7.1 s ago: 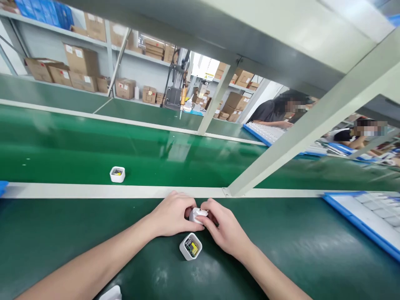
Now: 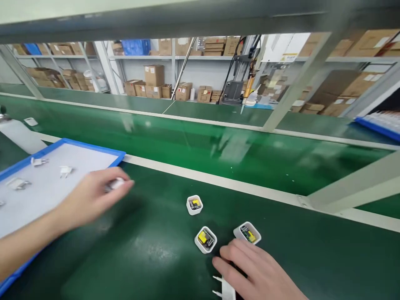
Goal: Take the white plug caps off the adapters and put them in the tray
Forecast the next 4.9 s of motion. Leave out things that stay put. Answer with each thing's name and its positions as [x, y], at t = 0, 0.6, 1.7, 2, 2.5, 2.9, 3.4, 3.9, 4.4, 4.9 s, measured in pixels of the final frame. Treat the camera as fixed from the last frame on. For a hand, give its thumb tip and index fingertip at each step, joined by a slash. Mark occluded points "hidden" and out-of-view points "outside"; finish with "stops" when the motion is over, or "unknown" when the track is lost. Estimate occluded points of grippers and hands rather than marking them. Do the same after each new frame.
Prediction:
white adapter shell with circuit board: [248, 234] [248, 234] [257, 230] [255, 226] [254, 226] [254, 226] [254, 226] [256, 232] [255, 227] [254, 223]
white two-pin plug cap: [116, 184] [271, 217] [264, 220] [262, 222] [261, 222] [260, 223] [259, 226] [263, 229] [262, 228] [271, 222]
left hand: [131, 183]/[126, 188] [313, 220]/[271, 219] [260, 243]/[253, 227] [259, 239]/[243, 222] [253, 235]/[244, 221] [253, 236]/[244, 222] [252, 234]/[243, 220] [257, 247]/[252, 233] [251, 238]/[247, 228] [250, 237]/[248, 222]

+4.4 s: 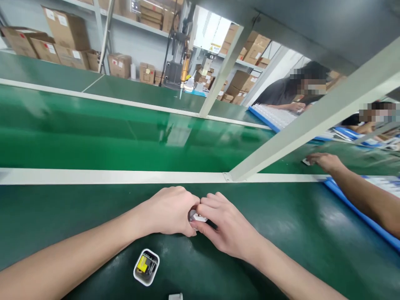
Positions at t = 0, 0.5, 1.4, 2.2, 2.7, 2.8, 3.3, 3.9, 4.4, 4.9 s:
white adapter shell with circuit board: [146, 267] [146, 267] [160, 272] [190, 276] [185, 277] stops
white two-pin plug cap: [199, 217] [206, 216] [204, 236] [235, 284] outside outside [250, 298] outside outside outside
left hand: [191, 229]/[188, 221] [189, 233]/[188, 215] [141, 275]/[155, 266] [180, 286]/[200, 271] [171, 283]/[199, 294] [172, 283]/[200, 292] [172, 285]/[199, 292] [172, 283]/[196, 290] [172, 284]/[193, 292] [174, 286]/[193, 292]
right hand: [191, 221]/[203, 228] [199, 218]/[206, 224] [204, 226]/[206, 247] [246, 274]/[232, 289] outside outside [261, 278]/[240, 299] outside outside outside

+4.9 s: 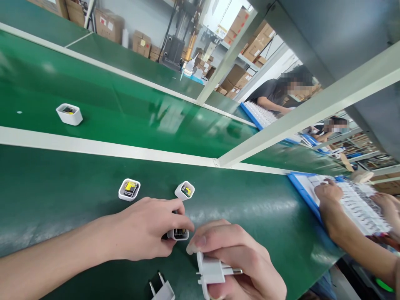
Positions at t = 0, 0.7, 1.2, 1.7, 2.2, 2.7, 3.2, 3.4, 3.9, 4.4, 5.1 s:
white adapter shell with circuit board: [179, 233] [185, 224] [184, 217] [179, 222] [177, 239] [184, 244] [189, 239] [189, 240] [185, 231] [197, 210] [144, 138]
white adapter shell with circuit board: [69, 114] [69, 114] [69, 114] [69, 114] [69, 114] [69, 114] [69, 114] [69, 114] [69, 114] [69, 114] [216, 138]
white two-pin plug cap: [212, 272] [204, 244] [179, 287] [209, 206] [231, 214] [218, 240] [196, 236] [196, 236] [192, 229] [193, 191] [147, 133]
left hand: [171, 241]/[187, 244] [169, 230]/[182, 224] [169, 230]/[169, 219] [172, 231]/[173, 227] [171, 227]/[176, 226] [173, 227]/[177, 224] [173, 225]/[172, 223] [173, 224]/[172, 222] [175, 225]/[172, 223] [197, 233]/[193, 210] [135, 132]/[137, 128]
right hand: [216, 298]/[204, 262] [200, 255]/[197, 243] outside/[151, 282] [213, 200]/[190, 195] [231, 186]/[212, 190] [204, 211]/[192, 200] [182, 219]/[178, 218] [182, 219]/[179, 220] [181, 222]/[176, 224] [243, 203]/[243, 180] [205, 136]/[211, 124]

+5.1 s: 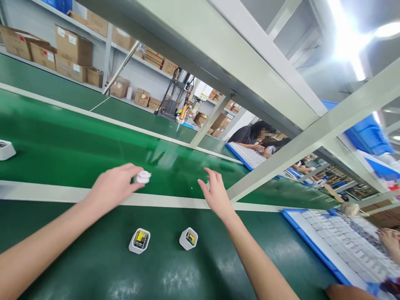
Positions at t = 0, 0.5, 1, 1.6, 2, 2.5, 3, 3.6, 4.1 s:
white adapter shell with circuit board: [188, 239] [188, 239] [188, 239] [189, 237] [190, 238] [185, 234] [182, 230] [186, 238] [185, 238]
white adapter shell with circuit board: [142, 179] [148, 173] stops
white adapter shell with circuit board: [208, 186] [193, 188] [165, 269] stops
white two-pin plug cap: [144, 174] [151, 169] stops
white two-pin plug cap: hidden hidden [171, 225] [202, 221] [194, 209] [193, 211] [191, 228] [196, 234] [189, 233]
left hand: [145, 184]/[144, 179] [126, 152]/[123, 157] [186, 186]/[179, 205] [195, 244]/[191, 234] [190, 245]/[193, 238] [180, 242]/[176, 233] [180, 238]/[176, 229] [184, 249]/[181, 237] [184, 249]/[180, 237]
right hand: [198, 183]/[202, 172] [192, 190]/[190, 181] [178, 234]/[176, 210] [208, 223]/[206, 219] [202, 230]/[200, 234] [192, 213]/[192, 210] [195, 230]/[185, 221] [195, 241]/[186, 225] [188, 236]/[188, 234]

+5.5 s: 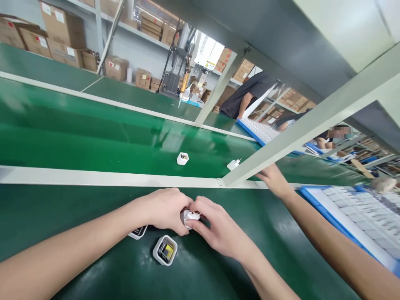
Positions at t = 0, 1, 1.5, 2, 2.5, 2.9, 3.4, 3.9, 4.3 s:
white adapter shell with circuit board: [165, 251] [165, 251] [165, 251] [165, 251] [175, 253] [172, 252] [176, 249] [138, 149] [144, 151]
white two-pin plug cap: [193, 216] [189, 221] [214, 193] [222, 212] [180, 242] [177, 247] [178, 247] [141, 145] [147, 146]
left hand: [186, 233]/[185, 222] [181, 234]/[181, 223] [179, 231]/[177, 220] [149, 256]/[164, 238] [166, 261]/[163, 246] [163, 251]/[160, 242] [165, 262]/[162, 246] [144, 152]/[134, 152] [142, 153]/[136, 140]
right hand: [189, 218]/[193, 224] [187, 216]/[194, 224] [216, 191]/[211, 194] [222, 213]/[222, 207] [175, 251]/[177, 246] [171, 251]/[175, 256] [170, 254]/[175, 263] [259, 165]/[265, 162] [254, 152]/[256, 150]

